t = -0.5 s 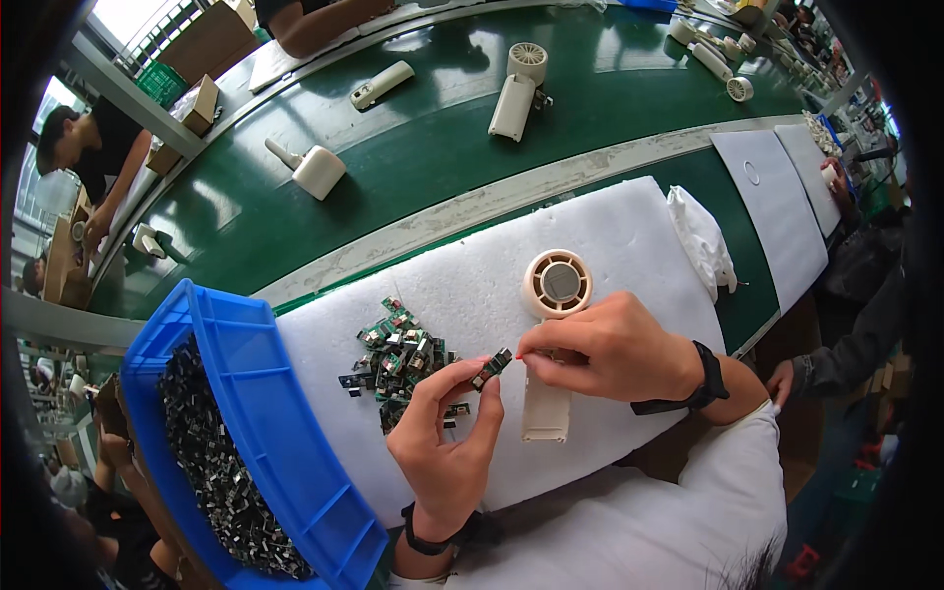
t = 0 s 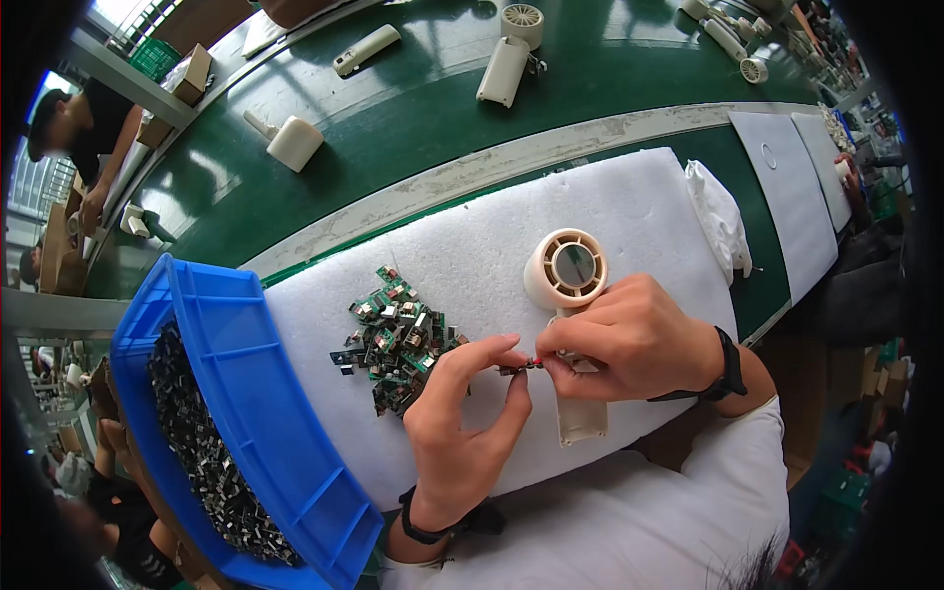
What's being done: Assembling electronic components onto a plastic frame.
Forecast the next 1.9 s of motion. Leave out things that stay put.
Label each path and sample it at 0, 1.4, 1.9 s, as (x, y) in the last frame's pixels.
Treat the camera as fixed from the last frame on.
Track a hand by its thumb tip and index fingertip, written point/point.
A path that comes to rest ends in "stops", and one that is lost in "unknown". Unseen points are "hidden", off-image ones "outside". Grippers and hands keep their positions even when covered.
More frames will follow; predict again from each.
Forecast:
small green circuit board: (516, 369) (541, 359) (546, 367)
left hand: (514, 382)/(510, 341) (525, 379)/(530, 336) (526, 385)/(532, 349)

